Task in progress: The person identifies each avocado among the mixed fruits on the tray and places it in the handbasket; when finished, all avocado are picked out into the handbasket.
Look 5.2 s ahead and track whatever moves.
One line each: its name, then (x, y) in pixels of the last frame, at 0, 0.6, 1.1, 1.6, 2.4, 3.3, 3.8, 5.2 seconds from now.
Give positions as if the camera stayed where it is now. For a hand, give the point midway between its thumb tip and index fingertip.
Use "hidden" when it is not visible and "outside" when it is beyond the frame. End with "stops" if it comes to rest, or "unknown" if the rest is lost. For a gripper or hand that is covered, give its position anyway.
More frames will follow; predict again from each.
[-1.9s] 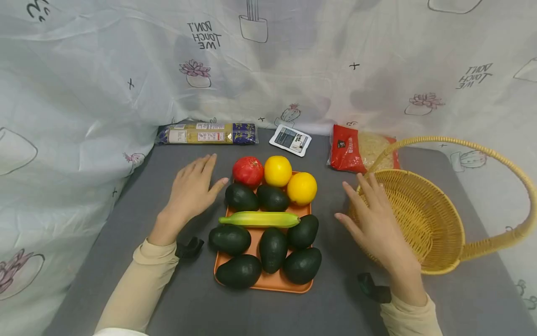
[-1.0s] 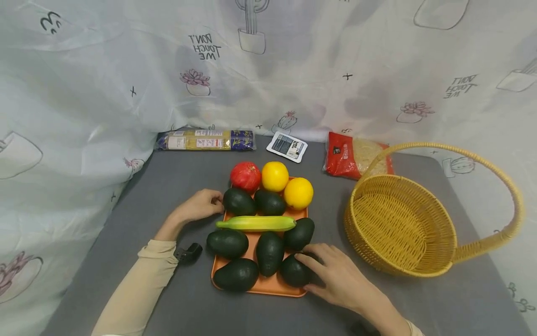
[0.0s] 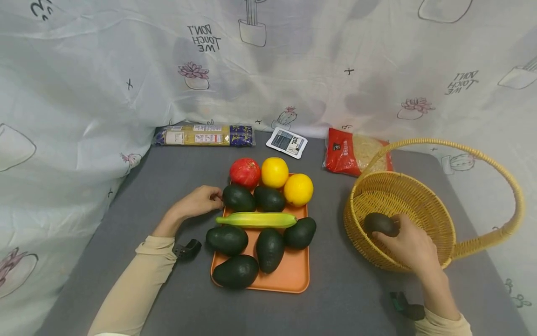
dark green avocado: (381, 226) (402, 228) stops
dark green avocado: (300, 233) (300, 233) (298, 235) (303, 224) (301, 227) (379, 228) (392, 234) (405, 253)
right hand: (383, 227) (344, 219) (296, 240) (307, 238) (294, 230) (378, 227) (389, 232) (263, 271)

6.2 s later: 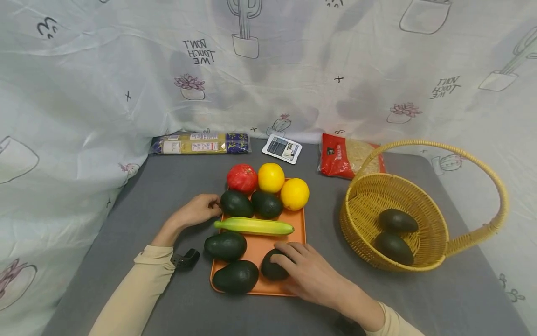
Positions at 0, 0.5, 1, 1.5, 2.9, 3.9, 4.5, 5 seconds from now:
dark green avocado: (276, 264) (328, 233) (373, 222) (373, 232) stops
dark green avocado: (236, 277) (236, 277) (236, 277) (236, 277) (232, 278) (347, 218) (385, 209) (385, 211)
right hand: (273, 276) (322, 238) (369, 219) (367, 230) (230, 288) (342, 221) (385, 210) (387, 212)

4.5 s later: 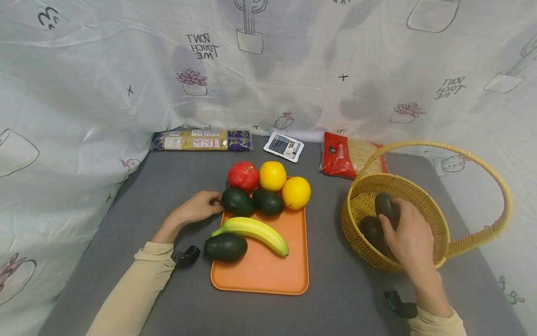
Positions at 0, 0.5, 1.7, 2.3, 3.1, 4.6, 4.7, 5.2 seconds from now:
dark green avocado: (268, 202) (268, 202) (268, 202) (267, 201) (271, 209) (423, 224) (419, 230) (418, 231)
right hand: (388, 210) (390, 212) (301, 218) (256, 212) (266, 212) (422, 227) (421, 232) (417, 233)

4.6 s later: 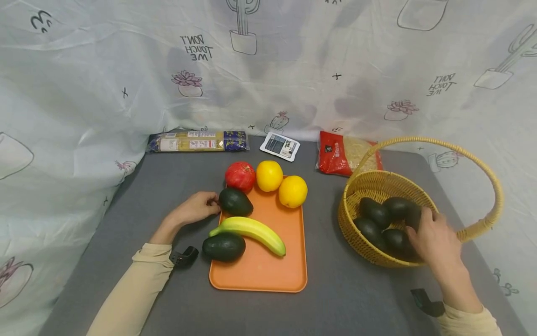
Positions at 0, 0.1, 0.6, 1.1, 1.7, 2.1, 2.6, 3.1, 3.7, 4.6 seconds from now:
dark green avocado: (235, 202) (235, 202) (235, 202) (235, 202) (234, 202) (233, 201) (247, 203) (334, 196) (367, 212) (357, 202)
right hand: (417, 223) (416, 227) (412, 229) (343, 208) (235, 196) (223, 204) (238, 203) (326, 196) (365, 209) (357, 220)

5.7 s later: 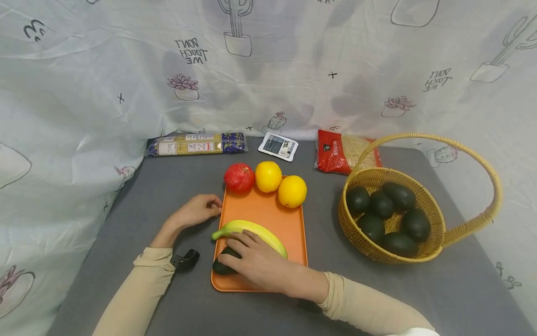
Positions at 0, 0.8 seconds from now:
dark green avocado: (228, 260) (379, 202)
right hand: (223, 268) (372, 198)

